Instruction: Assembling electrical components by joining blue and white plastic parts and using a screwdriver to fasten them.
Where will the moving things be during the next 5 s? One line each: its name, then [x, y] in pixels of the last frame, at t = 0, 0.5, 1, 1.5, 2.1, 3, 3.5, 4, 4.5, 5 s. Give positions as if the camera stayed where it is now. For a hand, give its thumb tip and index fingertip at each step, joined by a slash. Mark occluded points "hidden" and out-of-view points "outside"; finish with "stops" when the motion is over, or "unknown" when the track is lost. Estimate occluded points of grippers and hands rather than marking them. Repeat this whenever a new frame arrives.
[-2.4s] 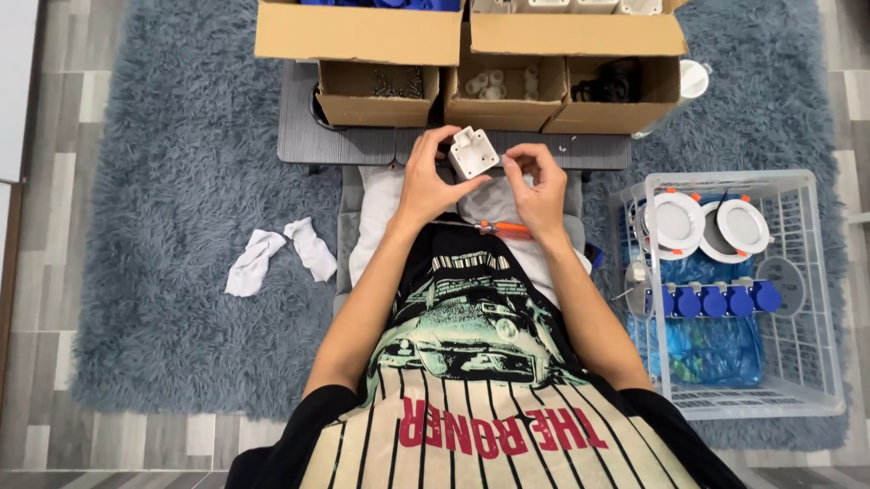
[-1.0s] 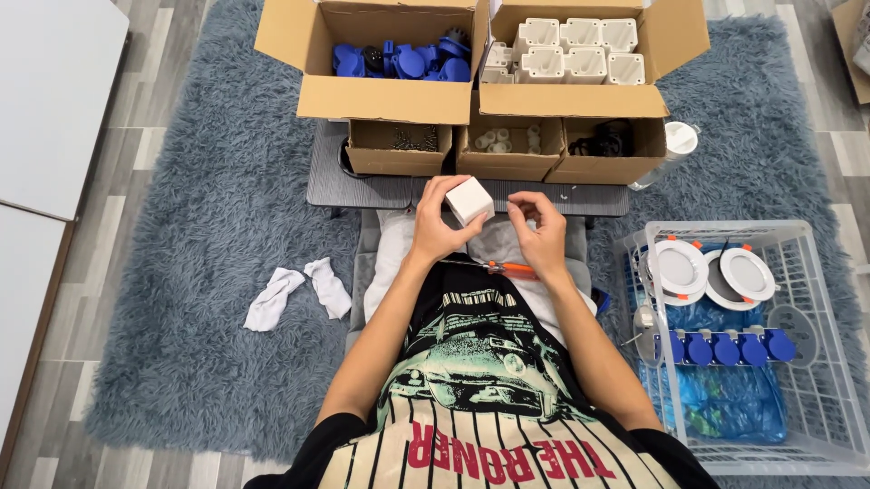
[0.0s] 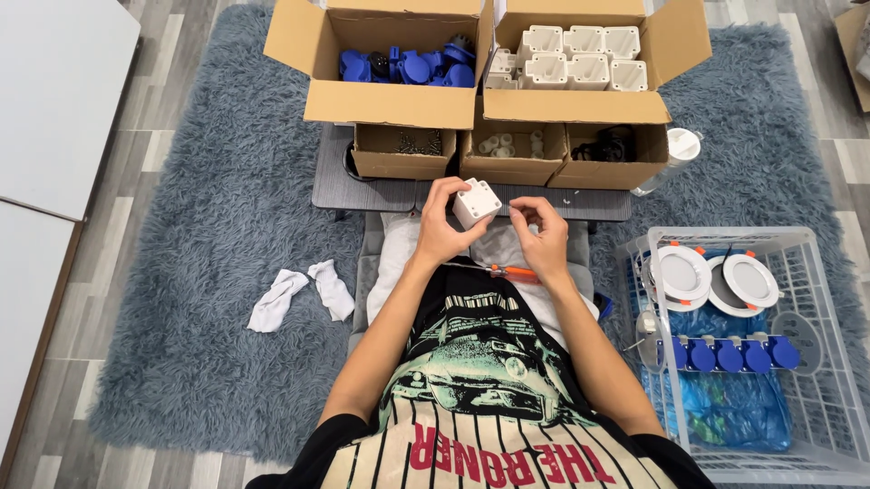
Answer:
right hand: [513, 211]/[512, 204] [512, 211]/[509, 205] [513, 211]/[509, 206] [513, 209]/[509, 205] [512, 209]/[510, 203] [517, 206]/[515, 198] [503, 204]/[500, 201] [482, 217]/[481, 214] [482, 220]/[483, 217] [485, 218]/[486, 220]

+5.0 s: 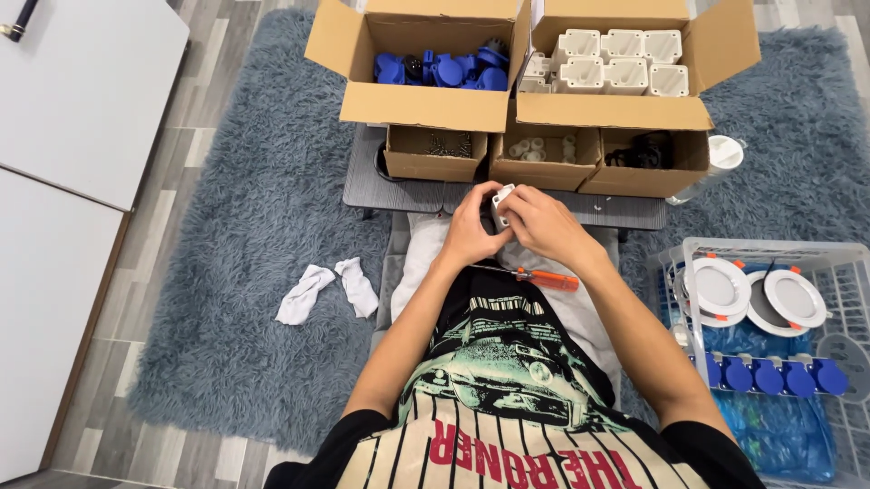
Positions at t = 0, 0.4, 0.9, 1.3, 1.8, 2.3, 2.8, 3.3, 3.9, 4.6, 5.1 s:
white square plastic housing: [503, 205] [503, 205] [503, 204] [507, 206] [503, 208] [510, 209] [521, 205] stops
left hand: [513, 232]/[501, 186] [513, 231]/[502, 187] [515, 230]/[501, 186] [517, 229]/[501, 187] [509, 225]/[500, 179] [506, 223]/[502, 187] [513, 228]/[508, 181] [515, 230]/[512, 190] [517, 236]/[516, 192] [504, 214]/[507, 181] [507, 214]/[508, 180]
right hand: [510, 215]/[512, 217] [512, 214]/[511, 213] [516, 213]/[514, 212] [527, 200]/[523, 200] [545, 203]/[538, 197] [539, 208]/[533, 203] [532, 222]/[534, 185] [533, 220]/[534, 178] [533, 222]/[534, 178] [531, 224]/[529, 189] [527, 231]/[531, 183]

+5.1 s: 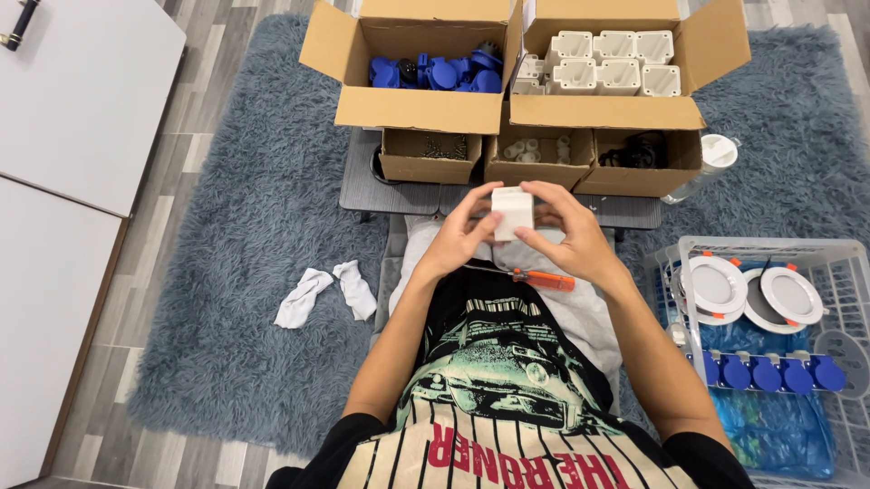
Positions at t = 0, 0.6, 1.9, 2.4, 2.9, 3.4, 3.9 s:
white square plastic housing: [513, 213] [512, 210] [549, 65] [539, 66] [524, 87] stops
left hand: [501, 216]/[501, 183] [506, 235]/[499, 182] [521, 241]/[521, 210] [536, 283]/[540, 260] [481, 367]/[492, 353] [437, 456]/[451, 456] [445, 384]/[445, 381]
right hand: [521, 233]/[524, 185] [520, 233]/[518, 192] [565, 70]/[570, 35] [528, 69]/[553, 49] [558, 49]/[584, 34] [694, 261]/[676, 256] [754, 370]/[775, 379]

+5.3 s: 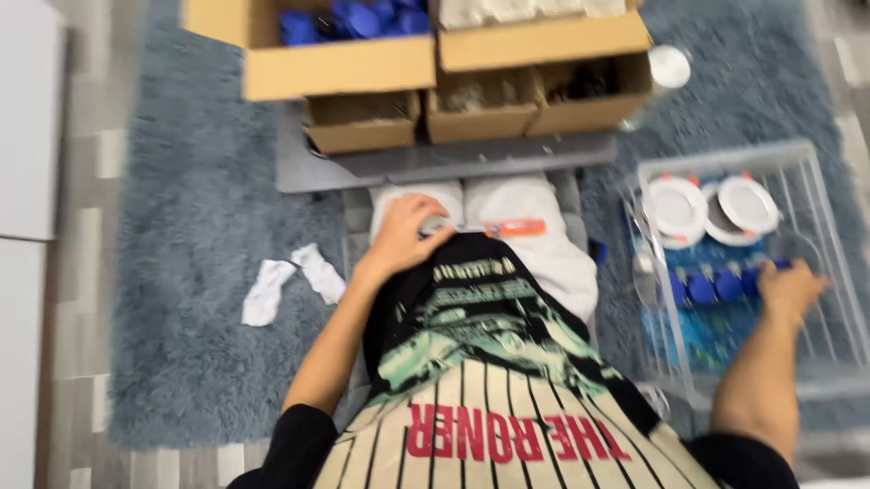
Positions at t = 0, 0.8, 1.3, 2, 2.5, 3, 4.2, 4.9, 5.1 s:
blue socket with black terminal block: [598, 251] [598, 251] [571, 203] [345, 222] [292, 219] [247, 215] [256, 214] [249, 211] [250, 208]
orange-handled screwdriver: [484, 228] [484, 228] [484, 228] [446, 210] [425, 200] [439, 213] [414, 213] [406, 219] [407, 219]
left hand: [449, 231]/[442, 220] [425, 200]/[417, 191] [413, 202]/[408, 190] [402, 231]/[395, 180] [361, 230]/[312, 204] [328, 209]/[302, 183] [318, 177]/[317, 198] [302, 169]/[306, 198] [299, 163]/[306, 192]
right hand: [769, 260]/[791, 266] [642, 180]/[642, 169] [573, 208]/[575, 191] [415, 202]/[400, 170] [428, 212]/[425, 196] [461, 228]/[447, 201] [434, 230]/[428, 210] [426, 236]/[418, 218] [428, 235]/[420, 216]

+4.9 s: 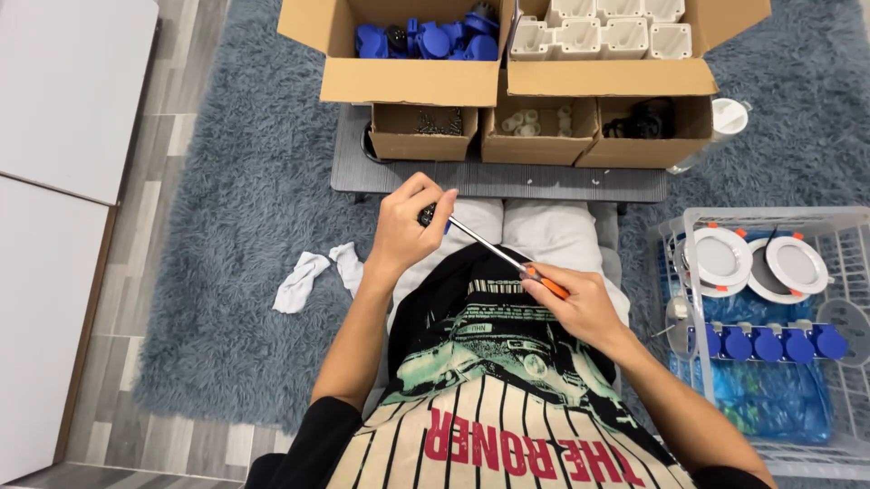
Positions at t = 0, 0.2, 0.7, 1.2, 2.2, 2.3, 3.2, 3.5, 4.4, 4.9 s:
blue socket with black terminal block: [431, 216] [433, 214] [446, 213] [443, 213] [442, 209] [441, 210] [440, 208] [427, 195] [483, 221] [499, 241]
orange-handled screwdriver: [514, 264] [517, 265] [523, 265] [522, 269] [513, 276] [515, 280] [513, 279] [505, 263] [498, 234] [498, 234]
left hand: [453, 193]/[444, 219] [452, 187]/[446, 213] [471, 192]/[457, 218] [467, 189]/[455, 216] [462, 187]/[450, 215] [465, 187]/[451, 217] [461, 186]/[448, 216] [453, 181]/[443, 192] [485, 198]/[500, 202] [497, 209]/[518, 220]
right hand: [529, 285]/[526, 266] [533, 285]/[530, 265] [547, 278]/[528, 276] [534, 285]/[527, 272] [536, 284]/[517, 280] [538, 282]/[516, 293] [535, 272]/[514, 293] [529, 268]/[513, 267] [510, 236]/[513, 202] [485, 259]/[499, 211]

